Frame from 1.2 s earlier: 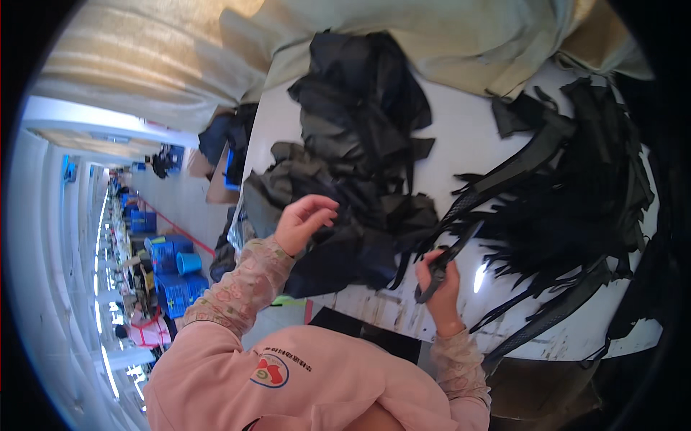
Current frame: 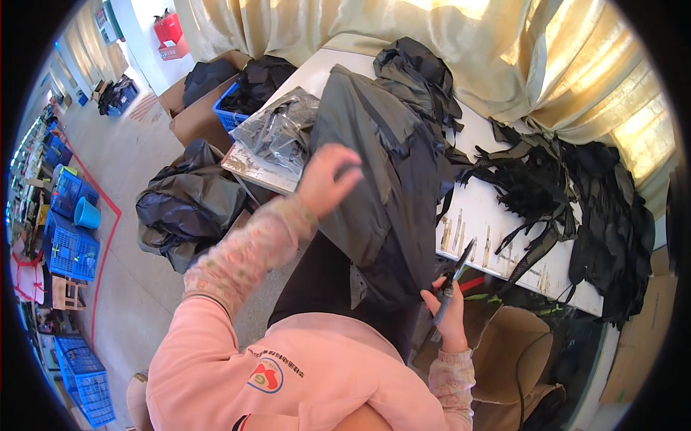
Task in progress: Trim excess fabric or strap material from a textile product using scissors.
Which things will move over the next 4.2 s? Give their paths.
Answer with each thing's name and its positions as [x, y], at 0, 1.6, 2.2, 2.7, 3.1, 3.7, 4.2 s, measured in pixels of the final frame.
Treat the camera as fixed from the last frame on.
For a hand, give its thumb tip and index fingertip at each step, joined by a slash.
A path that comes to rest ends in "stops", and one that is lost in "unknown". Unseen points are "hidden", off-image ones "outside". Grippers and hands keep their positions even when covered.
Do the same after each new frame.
black-handled scissors: [449, 284] [416, 270] [473, 282] [442, 278] [366, 264] [368, 266] [430, 303]
olive and black fabric bag shell: [383, 189] [355, 293] [362, 291] [354, 297] [340, 306] [341, 306] [350, 271]
left hand: [359, 176]/[356, 164] [298, 247]/[303, 242] [297, 227]/[298, 223] [318, 258]/[320, 247] [327, 264]/[331, 255] [329, 265]/[333, 258] [312, 205]/[311, 195]
right hand: [424, 295]/[436, 290] [412, 280]/[420, 272] [444, 289]/[454, 286] [426, 289]/[442, 278] [373, 288]/[387, 262] [381, 288]/[390, 267] [415, 317]/[425, 308]

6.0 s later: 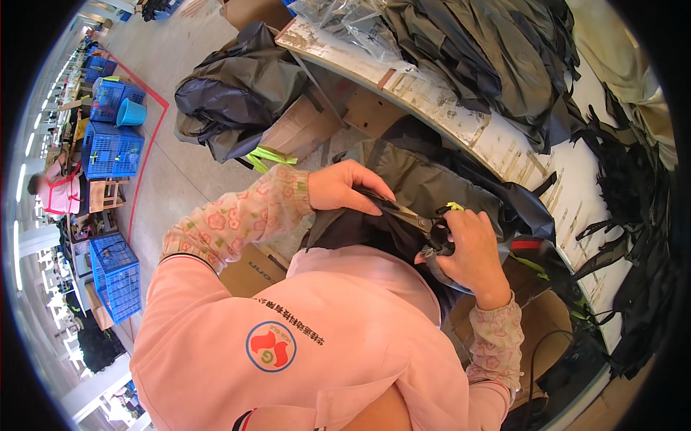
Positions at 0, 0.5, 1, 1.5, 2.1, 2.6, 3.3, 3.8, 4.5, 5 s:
black-handled scissors: [424, 225] [429, 232] [530, 208] [494, 184] [543, 214] [552, 250] [571, 248] [563, 262] [472, 221] [510, 240]
olive and black fabric bag shell: [416, 205] [416, 204] [239, 95] [239, 89] stops
olive and black fabric bag shell: [486, 59] [486, 59] [486, 59] [486, 59] [525, 58] [481, 175] [472, 183] [433, 192] [422, 202] [424, 208]
left hand: [374, 215]/[393, 205] [372, 214]/[391, 205] [128, 65]/[128, 58] [445, 60]/[468, 47] [551, 6]/outside [423, 268]/[433, 256] [427, 122]/[432, 111] [363, 94]/[364, 82] [370, 161]/[383, 141] [385, 141]/[393, 130]
right hand: [436, 255]/[449, 227] [440, 253]/[453, 237] [502, 217]/[522, 217] [477, 187]/[491, 183] [525, 208]/[520, 205] [539, 233]/[548, 228] [551, 232]/[563, 235] [551, 253]/[557, 256] [467, 236]/[479, 224] [489, 247]/[497, 244]

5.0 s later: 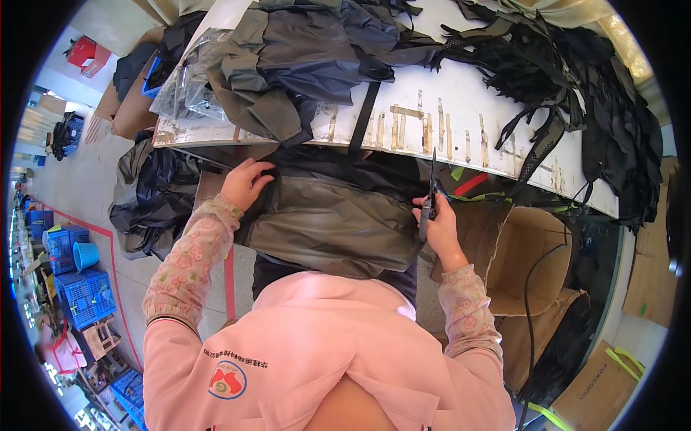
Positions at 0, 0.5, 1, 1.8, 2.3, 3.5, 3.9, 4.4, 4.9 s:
black-handled scissors: [432, 194] [405, 197] [429, 202] [332, 198] [337, 200] [427, 233] [454, 251] [457, 229] [457, 222]
olive and black fabric bag shell: [333, 215] [320, 220] [328, 229] [304, 244] [302, 245] [326, 198] [339, 210] [333, 210] [335, 217]
left hand: [270, 180]/[271, 167] [249, 172]/[252, 170] [255, 204]/[256, 191] [290, 214]/[289, 205] [294, 217]/[293, 207] [348, 271]/[355, 253] [377, 255]/[378, 249] [293, 233]/[293, 217] [270, 231]/[272, 236]
right hand: [416, 212]/[422, 205] [399, 211]/[404, 198] [410, 217]/[417, 207] [345, 227]/[358, 188] [355, 225]/[362, 194] [408, 249]/[416, 240] [422, 260]/[431, 247] [432, 243]/[442, 231] [443, 231]/[450, 224]

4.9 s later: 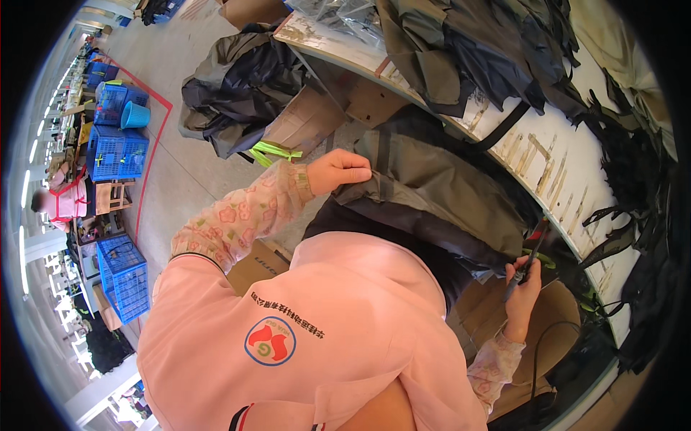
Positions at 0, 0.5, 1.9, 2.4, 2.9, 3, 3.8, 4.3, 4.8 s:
black-handled scissors: [526, 266] [532, 262] [538, 272] [570, 303] [547, 297] [558, 294] [522, 211] [498, 210] [529, 246]
olive and black fabric bag shell: [432, 199] [345, 149] [240, 87] stops
olive and black fabric bag shell: [470, 54] [470, 54] [503, 147] [505, 128] [456, 199] [454, 202] [429, 205] [422, 205] [435, 218]
left hand: [368, 179]/[366, 184] [216, 78]/[218, 81] [447, 71]/[458, 50] outside [318, 128]/[318, 128] [326, 127]/[326, 118] [357, 190]/[357, 175] [353, 203]/[353, 187] [364, 173]/[358, 163]
right hand: [510, 267]/[520, 264] [512, 260]/[523, 259] [515, 266]/[529, 261] [554, 299]/[563, 294] [541, 296]/[553, 292] [553, 285]/[564, 287] [505, 220]/[515, 213] [492, 221]/[503, 210] [507, 249]/[520, 240]

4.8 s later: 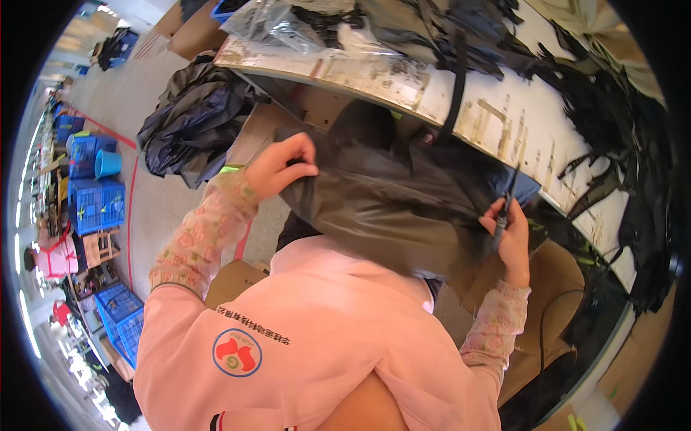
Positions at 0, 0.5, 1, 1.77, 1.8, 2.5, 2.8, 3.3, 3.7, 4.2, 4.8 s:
black-handled scissors: [504, 213] [493, 199] [396, 190] [478, 200] [487, 204] [476, 237] [499, 242] [512, 232] [502, 236] [499, 235] [495, 231]
olive and black fabric bag shell: [394, 205] [388, 209] [367, 220] [381, 193] [383, 186] [403, 181] [411, 176] [403, 188] [390, 182] [391, 190] [382, 188]
left hand: [316, 175]/[309, 167] [325, 202]/[325, 188] [339, 197]/[336, 183] [325, 143]/[324, 125] [319, 127]/[318, 110] [327, 184]/[332, 165] [340, 153]/[344, 148] [319, 170]/[316, 152] [296, 184]/[291, 177] [351, 169]/[344, 169] [336, 140]/[335, 160]
right hand: [482, 221]/[494, 209] [474, 210]/[495, 199] [404, 221]/[421, 186] [458, 215]/[478, 202] [466, 217]/[484, 207] [461, 244]/[470, 235] [481, 241]/[489, 239] [493, 233]/[501, 229] [488, 236]/[495, 235] [485, 237]/[491, 235] [475, 238]/[484, 233]

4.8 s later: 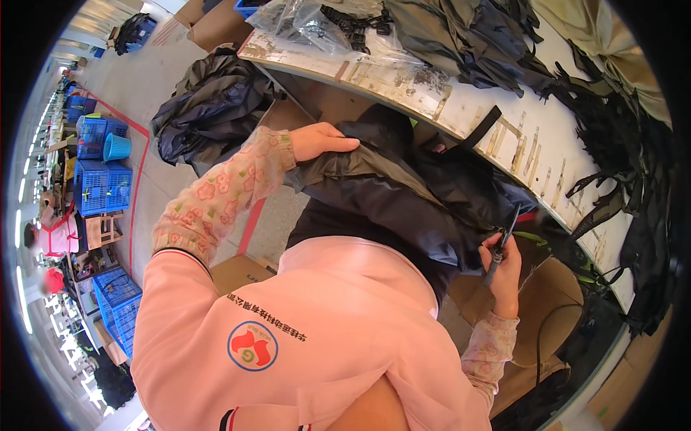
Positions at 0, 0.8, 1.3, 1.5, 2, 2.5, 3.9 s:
black-handled scissors: [502, 244] [407, 175] [433, 168] [444, 184] [441, 194] [494, 195] [536, 270]
olive and black fabric bag shell: [399, 194] [371, 199] [379, 204] [383, 207] [383, 210] [333, 171] [211, 99]
olive and black fabric bag shell: [459, 41] [459, 41] [459, 41] [459, 41] [459, 41] [459, 41] [484, 114]
left hand: [357, 143]/[354, 162] [389, 158]/[391, 155] [380, 181]/[389, 171] [380, 184]/[392, 174] [382, 189]/[394, 180] [244, 109]/[251, 99] outside/[397, 10]
right hand: [483, 249]/[492, 245] [408, 192]/[406, 173] [428, 198]/[457, 171] [442, 210]/[470, 183] [453, 217]/[465, 195] [486, 202]/[499, 188] [511, 284]/[524, 268]

